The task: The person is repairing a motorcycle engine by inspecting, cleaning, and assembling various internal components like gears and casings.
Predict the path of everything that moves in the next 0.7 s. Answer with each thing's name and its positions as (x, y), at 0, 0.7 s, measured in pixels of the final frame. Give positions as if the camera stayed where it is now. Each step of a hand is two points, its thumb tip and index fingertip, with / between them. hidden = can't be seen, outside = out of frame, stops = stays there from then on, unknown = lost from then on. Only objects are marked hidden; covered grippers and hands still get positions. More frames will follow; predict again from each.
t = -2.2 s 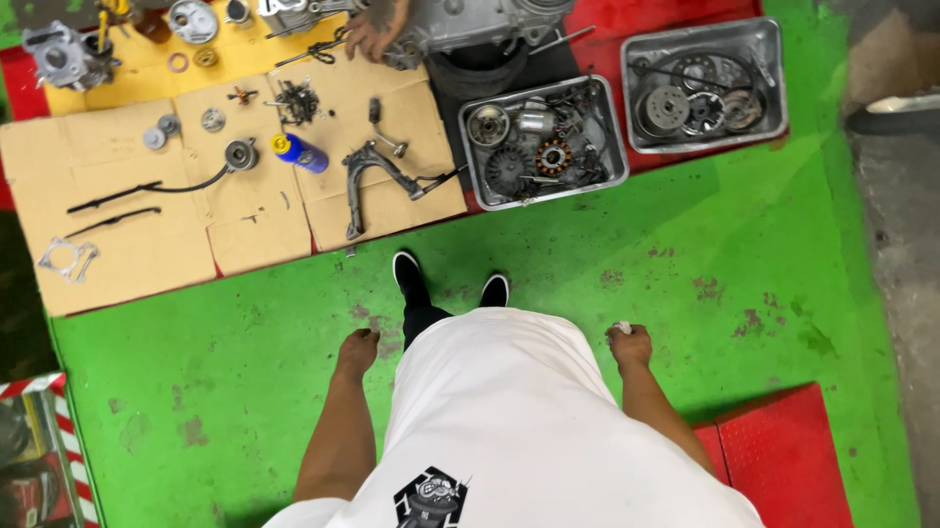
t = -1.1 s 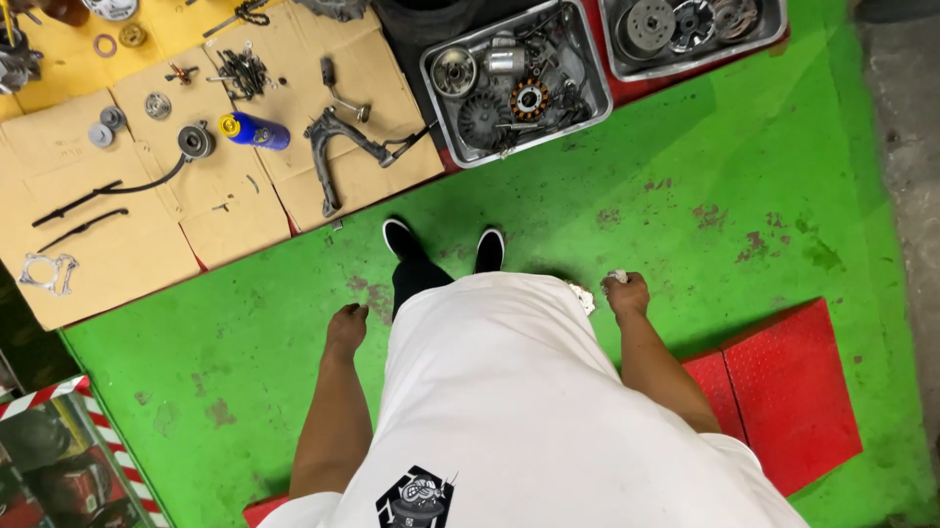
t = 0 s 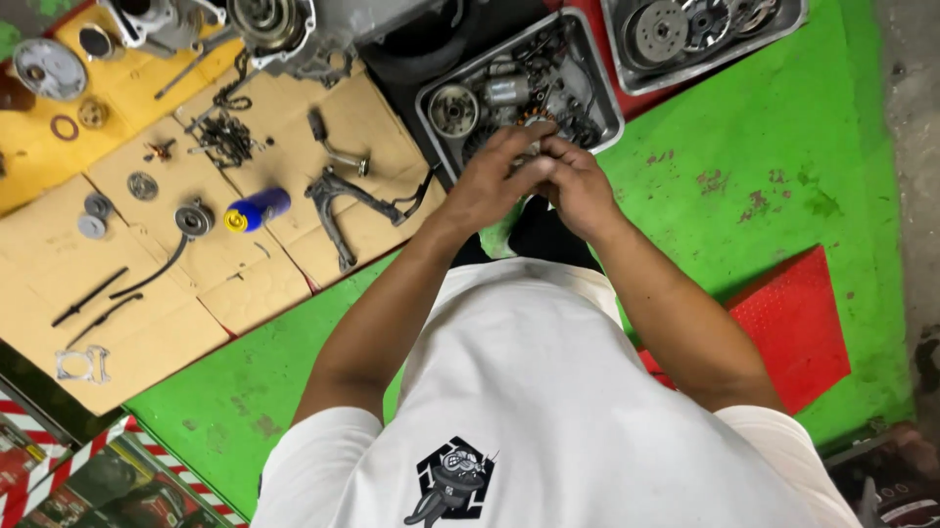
left hand: (551, 166)/(550, 125) (471, 265)/(470, 288)
right hand: (532, 161)/(525, 148) (657, 40)/(650, 40)

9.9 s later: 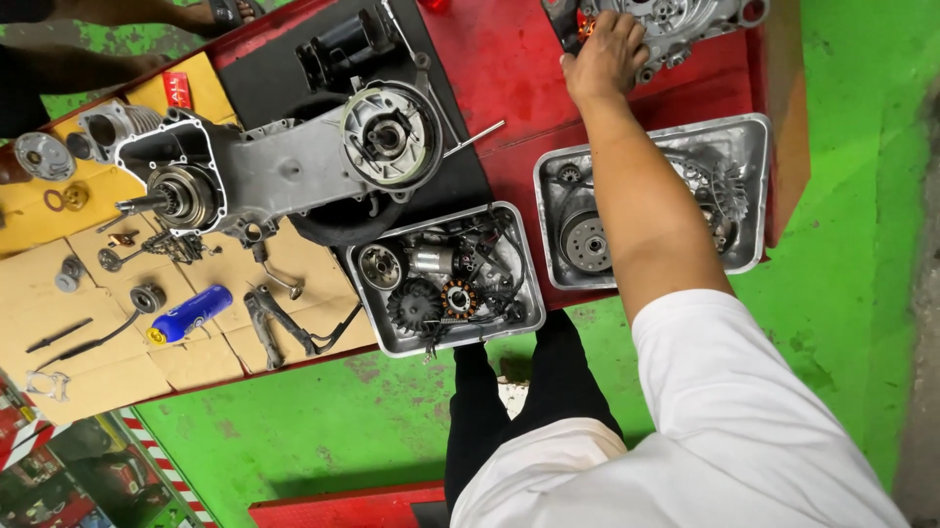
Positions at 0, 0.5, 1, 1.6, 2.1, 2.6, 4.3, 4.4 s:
grey metal crankcase half with long studs: (673, 25) outside (772, 98) outside (192, 484) (135, 411) (95, 409) (95, 408)
crumpled white rag: hidden hidden (358, 467) outside hidden hidden hidden hidden
right hand: (564, 58)/(604, 22) (634, 3)/outside (840, 124)/(844, 135) outside outside/(262, 515) (167, 418)/(195, 409) (88, 436)/(110, 437) (89, 435)/(110, 437)

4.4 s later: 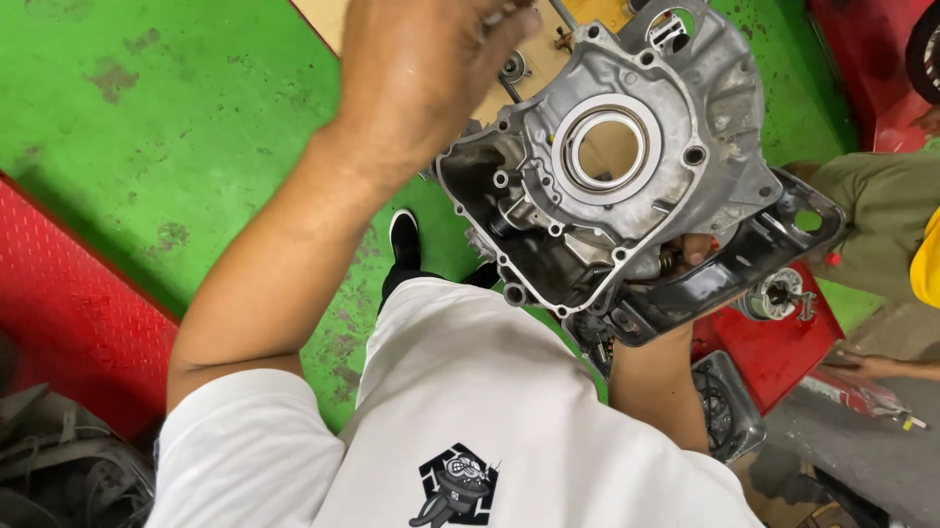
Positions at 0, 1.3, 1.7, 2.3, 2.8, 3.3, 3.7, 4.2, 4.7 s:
grey metal crankcase half with long studs: (617, 169) (615, 147) (606, 140) (618, 146) (634, 147) (629, 155) (622, 166) (601, 152) (511, 138)
crumpled white rag: hidden (373, 104) (391, 160) (377, 175) (372, 216) (448, 185) (395, 183) (332, 180) (408, 83)
left hand: (527, 19)/(503, 10) (450, 97)/(434, 75) (469, 111)/(457, 98) (439, 137)/(434, 112) (426, 178)/(425, 176) (453, 220)/(459, 208) (329, 140)/(332, 160) (315, 88)/(356, 115) (415, 0)/(435, 25)
right hand: (745, 254)/(710, 250) (747, 234)/(710, 238) (740, 248)/(704, 254) (734, 269)/(702, 277) (736, 251)/(707, 259) (739, 221)/(714, 229) (753, 218)/(703, 233) (708, 196)/(685, 171) (597, 196)/(597, 195)

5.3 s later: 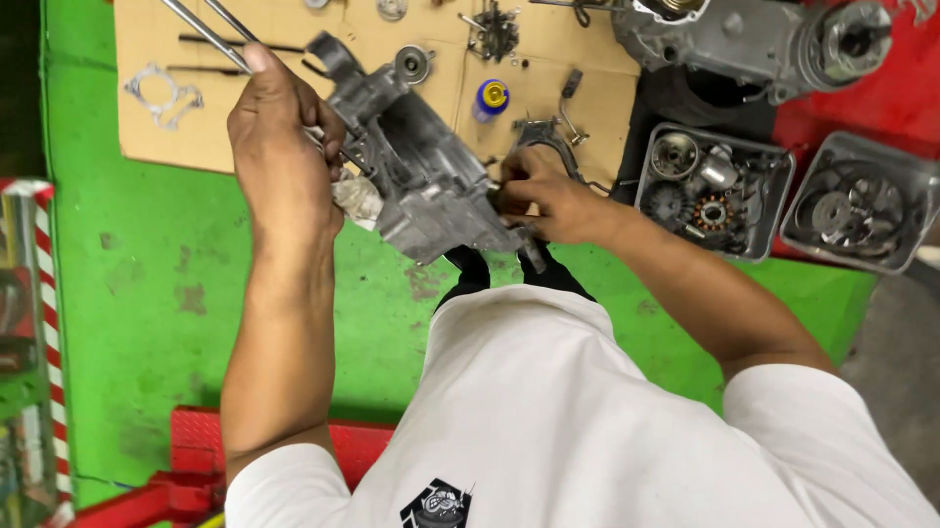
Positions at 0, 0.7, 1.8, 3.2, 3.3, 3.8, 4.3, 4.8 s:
grey metal crankcase half with long studs: (426, 173) (575, 82) (724, 86) outside outside outside outside outside
crumpled white rag: (354, 194) (658, 111) (585, 158) (568, 13) (567, 1) (555, 10) (558, 19) (554, 35)
left hand: (256, 58)/(302, 125) outside/(631, 70) (566, 93)/(547, 87) outside outside outside outside outside
right hand: (502, 222)/(507, 213) (573, 123)/(560, 134) (748, 116)/(764, 106) outside outside outside outside outside

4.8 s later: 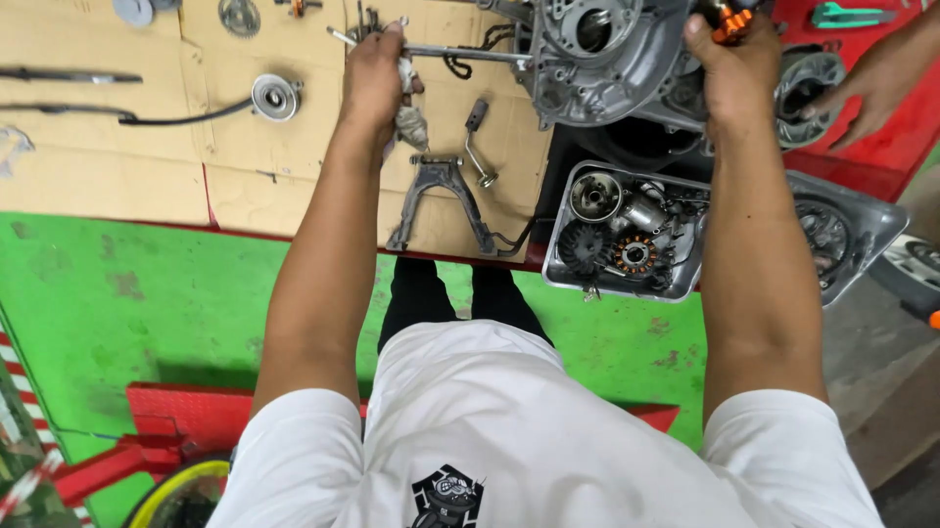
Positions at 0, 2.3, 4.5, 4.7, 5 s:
grey metal crankcase half with long studs: (617, 51) (588, 20) hidden hidden hidden
right hand: (692, 17)/(718, 1) outside (662, 14)/(647, 14) (720, 16)/outside outside

